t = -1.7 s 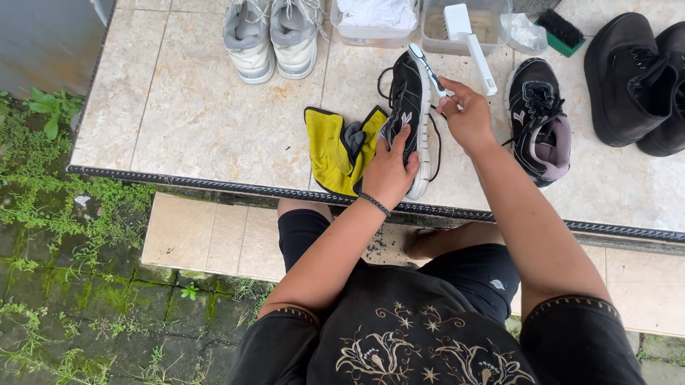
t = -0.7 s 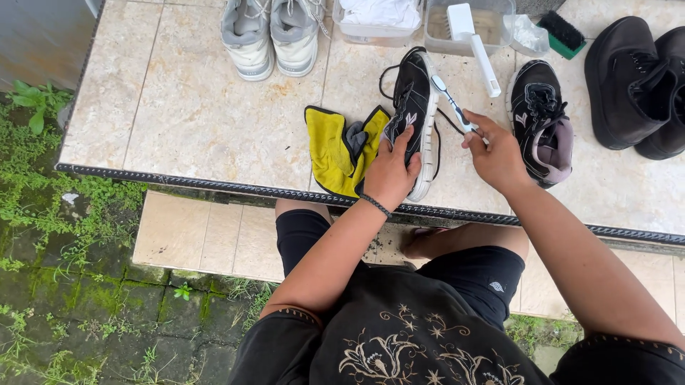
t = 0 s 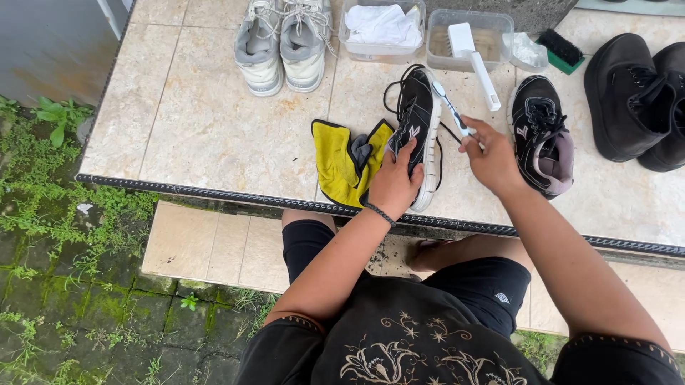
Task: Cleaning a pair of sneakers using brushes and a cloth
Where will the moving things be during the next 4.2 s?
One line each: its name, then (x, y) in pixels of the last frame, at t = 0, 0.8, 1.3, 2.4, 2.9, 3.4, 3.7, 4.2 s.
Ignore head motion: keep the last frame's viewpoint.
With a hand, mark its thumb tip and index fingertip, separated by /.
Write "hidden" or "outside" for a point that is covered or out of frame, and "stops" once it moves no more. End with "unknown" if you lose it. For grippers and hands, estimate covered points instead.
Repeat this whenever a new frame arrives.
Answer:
black sneaker with white sole: (417, 134) (415, 131) (414, 133) (417, 116) stops
white and blue toothbrush: (457, 118) (445, 144) (441, 150) (446, 158) (457, 178) (466, 196) (452, 140) (465, 187)
left hand: (420, 166)/(414, 140) (417, 165)/(411, 140) (417, 163)/(410, 139) (423, 146)/(419, 121) (430, 150)/(427, 120) (433, 151)/(433, 118) (433, 148)/(431, 116) (428, 152)/(427, 120)
right hand: (469, 142)/(462, 120) (450, 171)/(451, 150) (447, 177)/(447, 156) (455, 184)/(453, 159) (465, 202)/(464, 177) (475, 225)/(473, 200) (459, 164)/(457, 143) (474, 211)/(471, 187)

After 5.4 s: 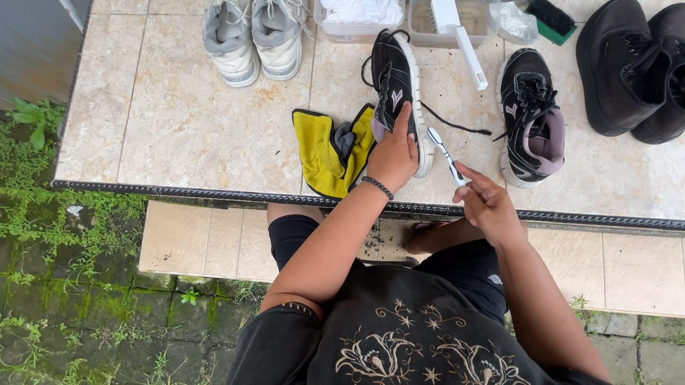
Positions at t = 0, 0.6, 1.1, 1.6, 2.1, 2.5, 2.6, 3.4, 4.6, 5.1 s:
black sneaker with white sole: (399, 101) (400, 99) (399, 100) (400, 100) (401, 100) (403, 100) (402, 101) (399, 100) (399, 103) (391, 112)
white and blue toothbrush: (451, 166) (448, 180) (444, 165) (439, 160) (437, 157) (436, 185) (436, 175) (436, 178) (440, 166) (460, 218)
left hand: (410, 137)/(408, 103) (413, 136)/(411, 102) (412, 137)/(409, 103) (415, 137)/(412, 101) (413, 134)/(412, 102) (413, 135)/(411, 102) (412, 135)/(410, 102) (410, 135)/(408, 102) (409, 137)/(409, 104) (406, 193)/(398, 129)
right hand: (463, 189)/(457, 164) (459, 209)/(455, 181) (454, 194)/(450, 165) (445, 188)/(443, 161) (441, 183)/(443, 157) (439, 210)/(441, 183) (438, 198)/(441, 171) (438, 205)/(441, 178) (445, 192)/(446, 167) (468, 238)/(465, 215)

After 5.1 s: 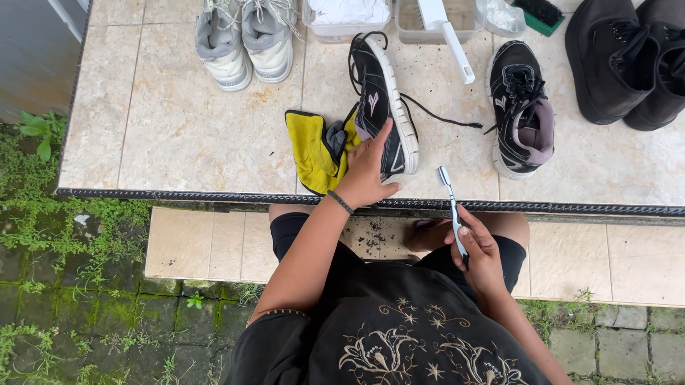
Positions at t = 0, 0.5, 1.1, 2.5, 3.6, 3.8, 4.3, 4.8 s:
white and blue toothbrush: (454, 210) (472, 174) (453, 182) (430, 164) (429, 176) (418, 159) (416, 144) (422, 163)
left hand: (400, 187)/(389, 124) (415, 147)/(406, 106) (400, 164)/(397, 140) (398, 164)/(386, 133) (399, 173)/(374, 125) (400, 173)/(375, 125) (398, 166)/(375, 121) (396, 165)/(375, 120)
right hand: (462, 230)/(459, 206) (471, 199)/(478, 167) (451, 200)/(445, 188) (434, 180)/(431, 160) (436, 194)/(433, 179) (424, 176)/(421, 161) (423, 162)/(420, 148) (428, 182)/(427, 165)

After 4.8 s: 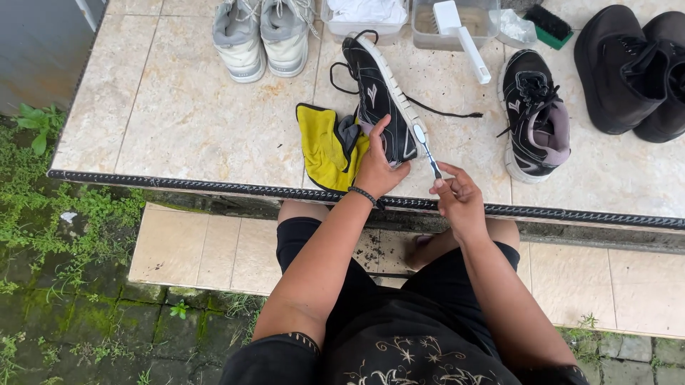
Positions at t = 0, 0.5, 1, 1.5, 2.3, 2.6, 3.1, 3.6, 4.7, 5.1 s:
white and blue toothbrush: (432, 161) (437, 169) (438, 181) (437, 177) (430, 153) (437, 177) (440, 168) (436, 156) (433, 155) (451, 181)
right hand: (438, 181)/(438, 164) (442, 186)/(440, 171) (444, 198)/(443, 185) (443, 195)/(442, 182) (436, 170)/(435, 159) (443, 195)/(442, 182) (445, 185)/(443, 173) (441, 171)/(439, 159) (437, 174)/(435, 161) (455, 197)/(452, 184)

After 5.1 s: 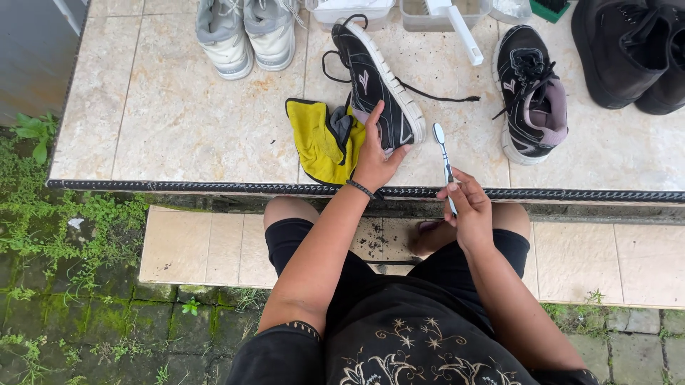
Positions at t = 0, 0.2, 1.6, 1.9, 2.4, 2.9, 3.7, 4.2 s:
black sneaker with white sole: (377, 87) (375, 87) (385, 95) (402, 99) (405, 118) (422, 130) (396, 114) (396, 113)
white and blue toothbrush: (446, 167) (440, 146) (465, 149) (449, 146) (462, 145) (470, 134) (431, 110) (420, 127)
left hand: (405, 145)/(381, 99) (417, 129)/(391, 88) (371, 101)/(356, 77) (387, 104)/(374, 81) (382, 135)/(370, 110) (409, 191)/(394, 160) (407, 167)/(381, 117) (399, 168)/(377, 107)
right hand: (451, 184)/(448, 170) (446, 166)/(442, 151) (471, 170)/(470, 152) (452, 161)/(451, 143) (460, 150)/(439, 170) (458, 148)/(440, 134) (405, 139)/(418, 120) (434, 152)/(429, 127)

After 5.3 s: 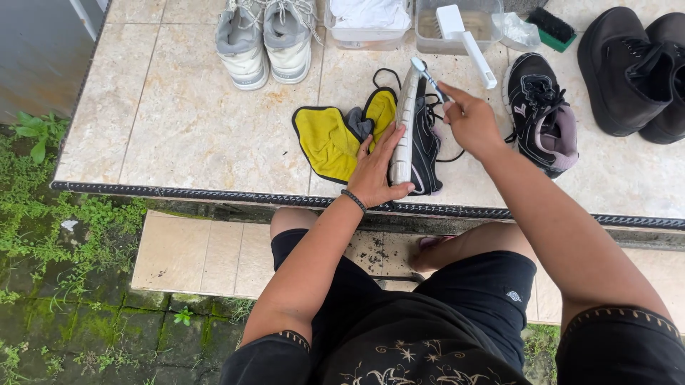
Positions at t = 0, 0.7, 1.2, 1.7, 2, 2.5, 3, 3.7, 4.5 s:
white and blue toothbrush: (437, 88) (440, 86) (437, 84) (449, 78) (439, 70) (440, 74) (438, 78) (438, 64) (435, 74)
left hand: (417, 191)/(403, 127) (417, 190)/(403, 128) (419, 195)/(403, 128) (421, 209)/(411, 134) (421, 211)/(412, 135) (423, 213)/(413, 134) (423, 207)/(414, 136) stops
right hand: (450, 105)/(439, 87) (457, 103)/(443, 87) (457, 100)/(442, 84) (464, 98)/(450, 70) (446, 75)/(438, 64) (449, 82)/(436, 70) (450, 85)/(437, 69) (443, 66)/(433, 56) (442, 76)/(431, 66)

